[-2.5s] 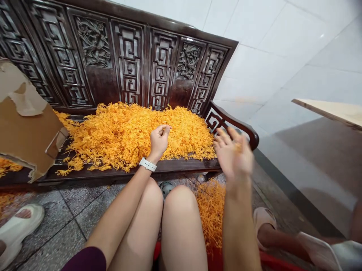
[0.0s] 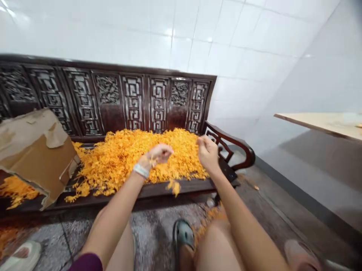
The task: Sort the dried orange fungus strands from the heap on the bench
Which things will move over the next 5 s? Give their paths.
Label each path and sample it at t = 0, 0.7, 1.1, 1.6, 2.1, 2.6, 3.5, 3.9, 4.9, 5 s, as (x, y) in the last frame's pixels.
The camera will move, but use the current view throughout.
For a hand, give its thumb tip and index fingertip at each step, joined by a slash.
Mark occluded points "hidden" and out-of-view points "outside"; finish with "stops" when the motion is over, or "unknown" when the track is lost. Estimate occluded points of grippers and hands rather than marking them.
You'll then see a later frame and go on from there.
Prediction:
branched orange fungus strand: hidden (154, 169) (170, 182) (184, 188) (151, 152) (161, 161) (220, 165) (204, 188) (184, 185) (181, 185)
right hand: (204, 134)/(202, 143) (171, 171)/(169, 173) (188, 170)/(186, 174) (201, 187)/(199, 197) (191, 145)/(181, 150) (178, 158)/(181, 159) (247, 154)/(243, 157) (224, 152)/(222, 149) (196, 163)/(196, 168) (195, 162)/(194, 168)

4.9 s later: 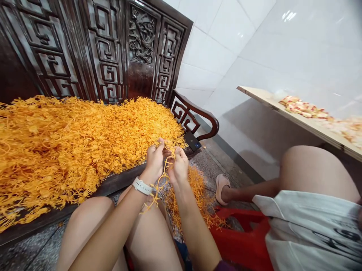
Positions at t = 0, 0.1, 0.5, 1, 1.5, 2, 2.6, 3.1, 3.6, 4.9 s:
branched orange fungus strand: (162, 173) (159, 175) (130, 172) (138, 172) (140, 168) (147, 167) (149, 162) hidden hidden hidden
left hand: (167, 136)/(167, 144) (166, 137)/(165, 145) (136, 122)/(138, 130) (153, 128)/(152, 134) (140, 122)/(143, 126) (162, 137)/(153, 145) (136, 127)/(132, 130) (129, 126)/(127, 118) (143, 122)/(147, 122) (119, 116)/(125, 124)
right hand: (176, 144)/(174, 149) (175, 145)/(173, 150) (213, 214)/(201, 215) (151, 138)/(154, 140) (160, 130)/(157, 129) (159, 122)/(163, 132) (135, 203)/(129, 212) (155, 123)/(153, 124) (142, 121)/(146, 121) (139, 169)/(125, 168)

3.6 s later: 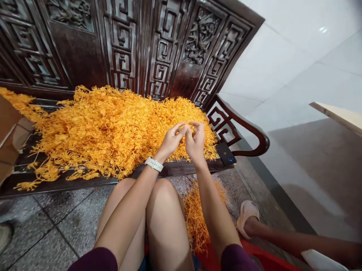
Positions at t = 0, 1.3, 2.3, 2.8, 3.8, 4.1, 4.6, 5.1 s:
left hand: (188, 126)/(190, 126) (165, 115)/(168, 124) (174, 136)/(173, 142) (121, 140)/(117, 137) (148, 119)/(147, 122) (145, 119)/(144, 115) (139, 122)/(140, 121) (140, 126)/(135, 111)
right hand: (187, 125)/(189, 126) (188, 174)/(169, 167) (188, 208)/(190, 214) (171, 179)/(172, 178) (132, 146)/(138, 131) (133, 146)/(133, 134) (140, 131)/(140, 134) (152, 125)/(152, 128)

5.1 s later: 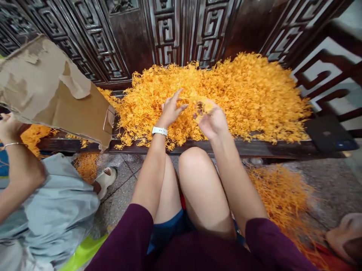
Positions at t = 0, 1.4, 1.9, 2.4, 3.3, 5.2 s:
tangled bunch of orange fungus strands: (200, 107) hidden hidden (258, 100) (242, 129) hidden
left hand: (188, 104)/(183, 89) (181, 103)/(173, 97) (189, 98)/(180, 89) (209, 93)/(240, 94) (232, 101)/(262, 120) (228, 102)/(227, 111)

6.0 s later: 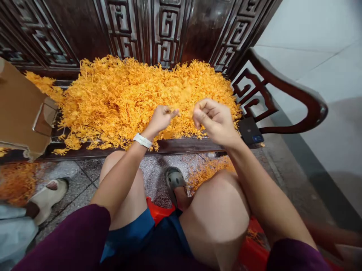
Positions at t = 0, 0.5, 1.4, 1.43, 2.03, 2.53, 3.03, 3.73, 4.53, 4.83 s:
right hand: (187, 118)/(190, 123) (195, 107)/(194, 116) (190, 116)/(191, 116) (189, 117)/(190, 116) (180, 143)/(191, 150) (206, 103)/(198, 109) (202, 104)/(202, 107) (195, 110)/(201, 110) (187, 111)/(190, 109) (177, 131)/(183, 134)

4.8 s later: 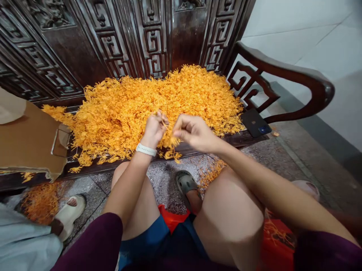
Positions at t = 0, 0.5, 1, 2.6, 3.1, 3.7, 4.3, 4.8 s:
left hand: (166, 115)/(161, 114) (171, 111)/(170, 113) (183, 123)/(179, 124) (192, 136)/(182, 128) (177, 118)/(173, 126) (172, 116)/(172, 106) (166, 108)/(165, 95) (177, 113)/(178, 110)
right hand: (171, 136)/(178, 138) (189, 110)/(189, 109) (200, 104)/(201, 107) (183, 128)/(188, 133) (175, 157)/(169, 163) (193, 99)/(191, 100) (186, 106)/(185, 109) (184, 113)/(184, 117)

